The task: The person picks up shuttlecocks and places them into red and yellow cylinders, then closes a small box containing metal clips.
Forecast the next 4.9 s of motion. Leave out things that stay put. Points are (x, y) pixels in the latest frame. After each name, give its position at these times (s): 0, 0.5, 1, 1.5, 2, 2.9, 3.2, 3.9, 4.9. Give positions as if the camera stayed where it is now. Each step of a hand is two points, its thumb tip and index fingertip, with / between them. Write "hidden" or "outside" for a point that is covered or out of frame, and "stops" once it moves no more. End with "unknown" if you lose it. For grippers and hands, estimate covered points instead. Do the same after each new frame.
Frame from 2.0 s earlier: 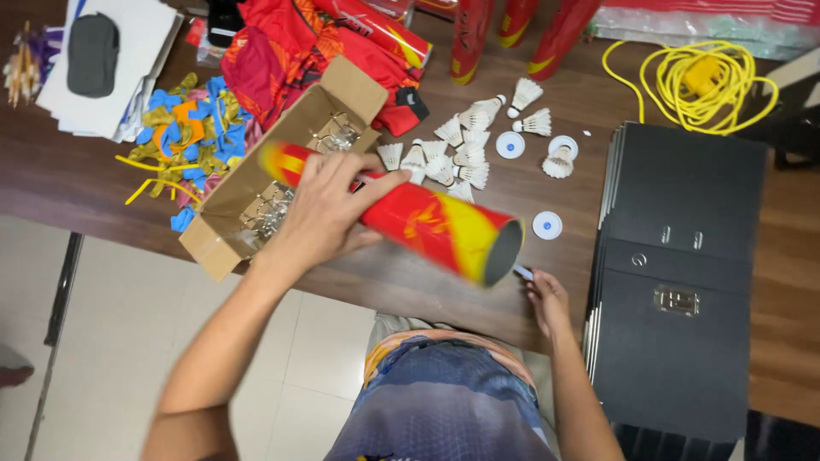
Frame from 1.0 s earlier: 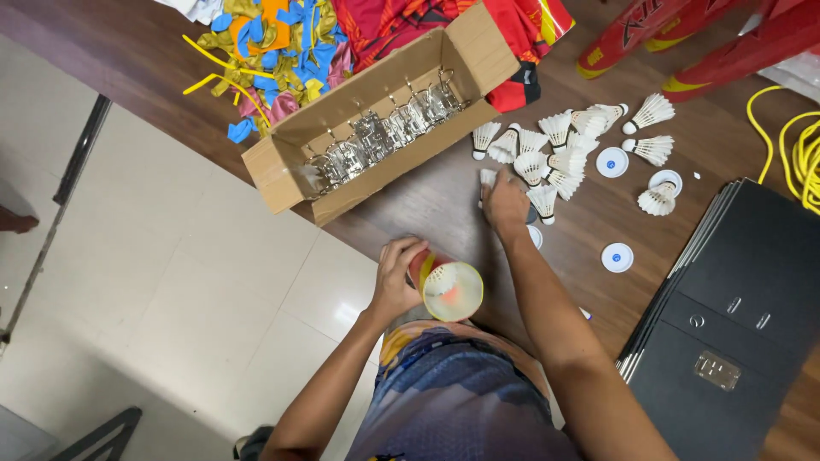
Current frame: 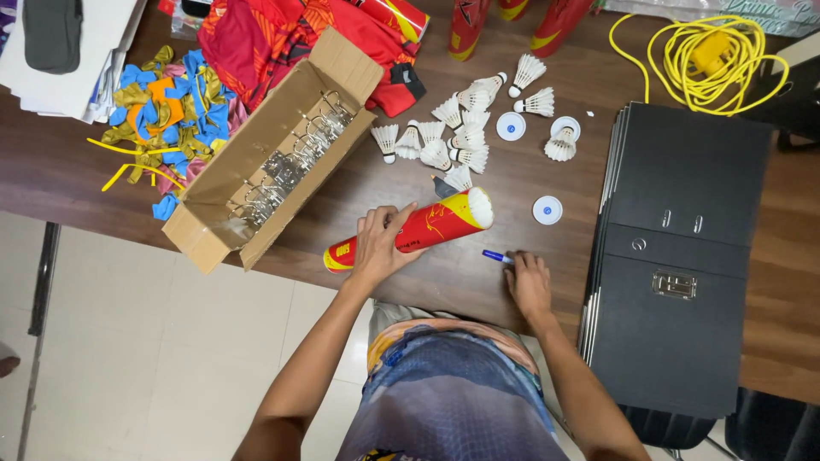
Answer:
red and yellow shuttlecock tube: (410, 232) (396, 239) (391, 236) (425, 267) (456, 237) (434, 237) (416, 230) (402, 258) (391, 239)
white marker with blue cap: (506, 260) (675, 201) (493, 198) (528, 192) (537, 185) (490, 214) (563, 220) (523, 254) (459, 188)
white feather shuttlecock: (478, 207) (477, 215) (470, 209) (471, 309) (535, 226) hidden hidden hidden hidden
left hand: (424, 248)/(413, 203) (415, 250)/(412, 207) (411, 245)/(405, 204) (423, 266)/(408, 224) (451, 269)/(441, 208) (435, 262)/(410, 196) (429, 258)/(437, 191) (395, 253)/(408, 206) (403, 260)/(384, 216)
right hand: (509, 269)/(514, 250) (678, 202)/(741, 208) (529, 224)/(533, 212) (520, 209)/(508, 190) (542, 188)/(548, 181) (583, 226)/(577, 213) (544, 228)/(530, 214) (522, 266)/(513, 248) (478, 190)/(473, 186)

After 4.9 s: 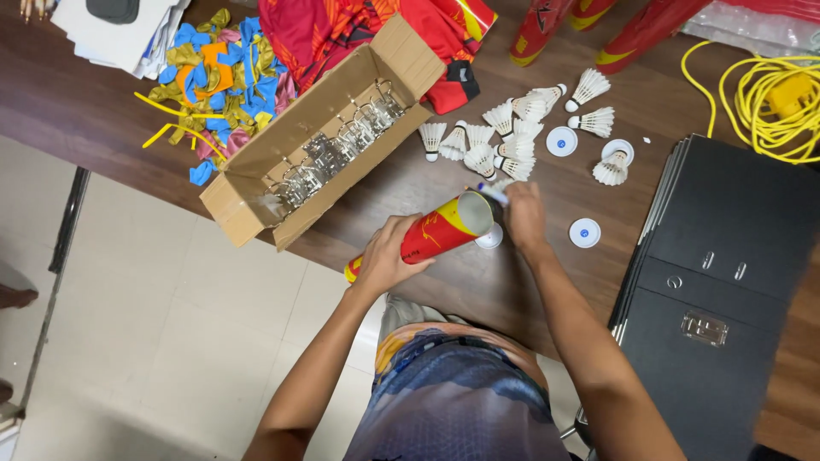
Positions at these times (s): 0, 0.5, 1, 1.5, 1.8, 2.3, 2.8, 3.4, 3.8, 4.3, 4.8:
red and yellow shuttlecock tube: (423, 238) (436, 229) (447, 225) (402, 225) (359, 185) (502, 271) (433, 223) (450, 225) (465, 217) (463, 222) (454, 220)
white marker with blue cap: (493, 195) (580, 228) (566, 232) (552, 237) (515, 266) (571, 271) (564, 258) (646, 172) outside outside (557, 209)
white feather shuttlecock: (504, 188) (510, 205) (523, 222) (527, 237) (530, 252) (542, 300) (403, 232) (501, 215) (503, 194) hidden hidden
white feather shuttlecock: (611, 169) (611, 169) (611, 169) (611, 169) (611, 169) (611, 169) (611, 169) (630, 169) (715, 161) (534, 206) (541, 227)
left hand: (431, 261)/(420, 214) (448, 249)/(439, 203) (449, 245)/(448, 196) (429, 252)/(452, 198) (425, 216)/(459, 187) (496, 289)/(485, 220) (438, 277)/(400, 198) (466, 269)/(443, 190) (466, 251)/(450, 190) (470, 249)/(461, 192) (456, 244)/(458, 188)
right hand: (513, 199)/(508, 195) (555, 220)/(567, 232) unknown

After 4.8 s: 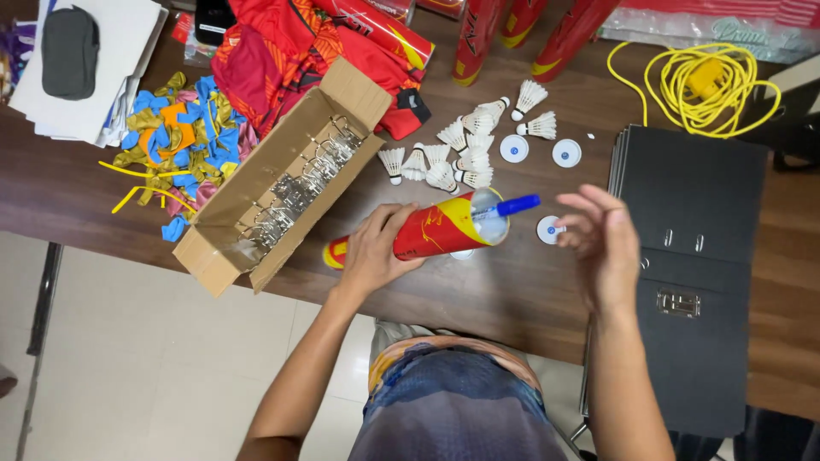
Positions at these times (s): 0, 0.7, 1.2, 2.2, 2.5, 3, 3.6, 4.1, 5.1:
red and yellow shuttlecock tube: (416, 233) (440, 242) (460, 207) (438, 218) (425, 238) (419, 218) (690, 109) outside (636, 16)
white marker with blue cap: (505, 209) (522, 265) (530, 295) stops
white feather shuttlecock: (488, 227) (521, 284) (449, 186) hidden hidden hidden hidden hidden hidden
round white tube lid with blue logo: (463, 254) hidden hidden (434, 195) (418, 181) (401, 166) outside outside outside
left hand: (423, 255)/(415, 203) (423, 242)/(450, 179) (468, 264)/(437, 180) (455, 255)/(428, 185) (449, 267)/(430, 199) (452, 244)/(410, 187) (459, 269)/(456, 230) (438, 277)/(439, 247) (507, 258)/(517, 236)
right hand: (612, 212)/(581, 189) (536, 268)/(534, 262) (504, 260)/(509, 240) (462, 208)/(419, 157) (407, 252)/(382, 217) (405, 220)/(426, 144) (657, 121)/(730, 87) outside (542, 248)/(530, 231)

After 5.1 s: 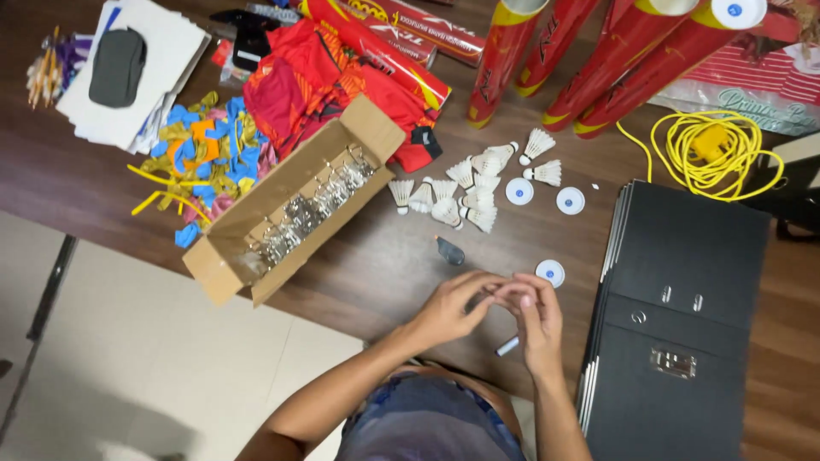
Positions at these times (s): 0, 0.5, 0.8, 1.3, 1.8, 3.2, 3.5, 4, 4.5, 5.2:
cardboard box of metal clips: (295, 205) (295, 205) (295, 205) (295, 205) (279, 198) (341, 233) (276, 237) (276, 237) (276, 237) (309, 235)
left hand: (490, 302)/(502, 281) (429, 315)/(428, 301) (362, 320)/(362, 305) (288, 320)/(291, 306) (252, 288)/(246, 282) (276, 281)/(277, 262) (267, 305)/(276, 283) (265, 310)/(268, 299) (265, 304)/(265, 292) (261, 300)/(260, 297)
right hand: (525, 296)/(516, 277) (442, 354)/(449, 288) (340, 361)/(343, 305) (242, 356)/(245, 306) (269, 309)/(281, 276) (375, 297)/(387, 295) (344, 317)/(373, 287) (274, 326)/(273, 282) (252, 319)/(254, 270) (347, 248)/(351, 235)

